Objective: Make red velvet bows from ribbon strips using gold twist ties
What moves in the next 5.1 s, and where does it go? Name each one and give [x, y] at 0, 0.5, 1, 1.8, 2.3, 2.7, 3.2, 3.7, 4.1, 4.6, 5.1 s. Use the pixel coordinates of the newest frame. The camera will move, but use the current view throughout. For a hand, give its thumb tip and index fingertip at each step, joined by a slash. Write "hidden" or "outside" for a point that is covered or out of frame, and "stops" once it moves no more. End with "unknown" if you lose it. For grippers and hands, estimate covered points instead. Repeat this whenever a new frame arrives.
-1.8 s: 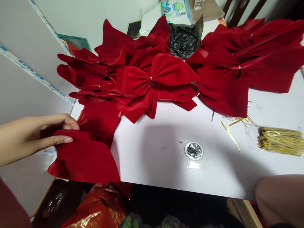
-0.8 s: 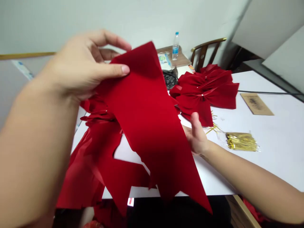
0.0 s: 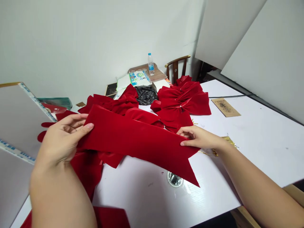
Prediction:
red velvet ribbon strip with notched ends: [138, 141] [124, 137] [124, 135] [119, 137] [117, 139] [114, 143] [112, 218] [123, 214] [128, 218] hidden hidden
left hand: [95, 124]/[88, 115] [79, 128]/[75, 121] [76, 122]/[68, 120] [67, 120]/[64, 121] [63, 123]/[49, 124] [40, 126]/[34, 124] [111, 159]/[111, 160] [111, 172]/[113, 172] [101, 184]/[81, 201] unknown
right hand: [180, 145]/[178, 141] [179, 137]/[177, 133] [178, 129]/[181, 125] [178, 129]/[179, 125] [178, 130]/[179, 125] [186, 140]/[186, 137] [90, 187]/[91, 174] [123, 168]/[140, 171] [159, 162]/[167, 167] unknown

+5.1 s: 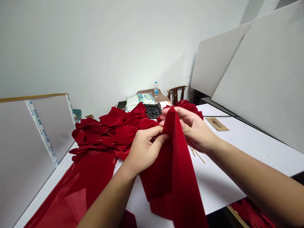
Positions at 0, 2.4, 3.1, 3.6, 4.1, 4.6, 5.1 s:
red velvet ribbon strip with notched ends: [173, 165] [160, 179] [166, 175] [166, 173] [167, 176] stops
right hand: [180, 121]/[166, 115] [200, 147]/[199, 146] [179, 190]/[176, 185] [180, 186]/[179, 183] [184, 190]/[182, 193] [184, 188]/[186, 193] [187, 186]/[189, 191]

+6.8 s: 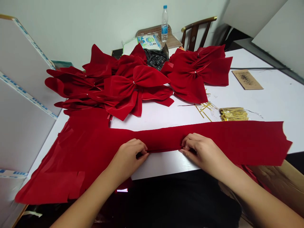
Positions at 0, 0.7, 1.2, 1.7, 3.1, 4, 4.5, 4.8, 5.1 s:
left hand: [147, 152]/[144, 158] [147, 152]/[150, 154] [147, 152]/[150, 153] [147, 154]/[149, 155] [149, 161]/[149, 152] [147, 155]/[145, 156] [145, 151]/[144, 154] stops
right hand: [182, 148]/[188, 154] [182, 147]/[183, 152] [183, 147]/[183, 152] [184, 150]/[184, 154] [184, 156]/[181, 150] [183, 152]/[182, 153] [184, 148]/[185, 151] [183, 149]/[184, 151] [184, 149]/[186, 153]

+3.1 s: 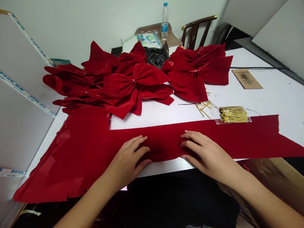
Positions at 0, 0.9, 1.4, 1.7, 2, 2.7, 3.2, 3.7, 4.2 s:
left hand: [149, 159]/[149, 151] [147, 154]/[145, 154] [145, 149]/[143, 152] [145, 150]/[144, 153] [146, 150]/[146, 152] [146, 152]/[146, 153] [146, 152]/[143, 157] [145, 151]/[145, 152] [145, 149]/[147, 151]
right hand: [184, 154]/[181, 148] [183, 151]/[182, 152] [184, 147]/[184, 150] [183, 147]/[183, 150] [184, 147]/[186, 152] [185, 148]/[185, 151] [185, 147]/[193, 153] [185, 146]/[185, 147] [188, 147]/[184, 151]

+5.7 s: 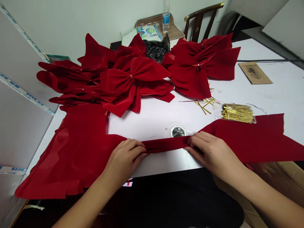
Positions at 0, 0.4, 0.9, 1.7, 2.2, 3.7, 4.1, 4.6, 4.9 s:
red velvet ribbon strip with notched ends: [165, 145] [166, 143] [162, 129] [164, 115] stops
left hand: [145, 150]/[146, 151] [147, 156]/[151, 149] [143, 141]/[146, 141] [153, 131]/[151, 130] [152, 128]/[150, 129] [150, 125]/[149, 127] stops
right hand: [187, 146]/[192, 150] [186, 153]/[181, 147] [181, 137]/[179, 138] [175, 123]/[178, 124] [173, 126]/[179, 124] [176, 120]/[180, 125] [176, 120]/[176, 123] [177, 121]/[180, 126] [177, 120]/[180, 124]

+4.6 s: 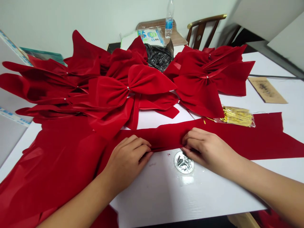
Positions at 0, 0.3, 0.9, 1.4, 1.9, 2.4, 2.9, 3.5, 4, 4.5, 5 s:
left hand: [151, 151]/[150, 153] [150, 150]/[148, 153] [149, 149]/[147, 151] [150, 149]/[153, 148] [150, 149]/[151, 148] [150, 149]/[151, 150] [149, 149]/[143, 155] [150, 148]/[151, 150] [149, 149]/[151, 148] [150, 148]/[154, 143] [156, 155]/[153, 152]
right hand: [184, 146]/[188, 152] [184, 145]/[188, 150] [184, 144]/[191, 150] [182, 145]/[181, 147] [184, 145]/[183, 147] [185, 144]/[188, 149] [186, 143]/[195, 150] [184, 143]/[184, 147] [182, 143]/[182, 146] [183, 145]/[175, 141] [178, 152]/[176, 145]

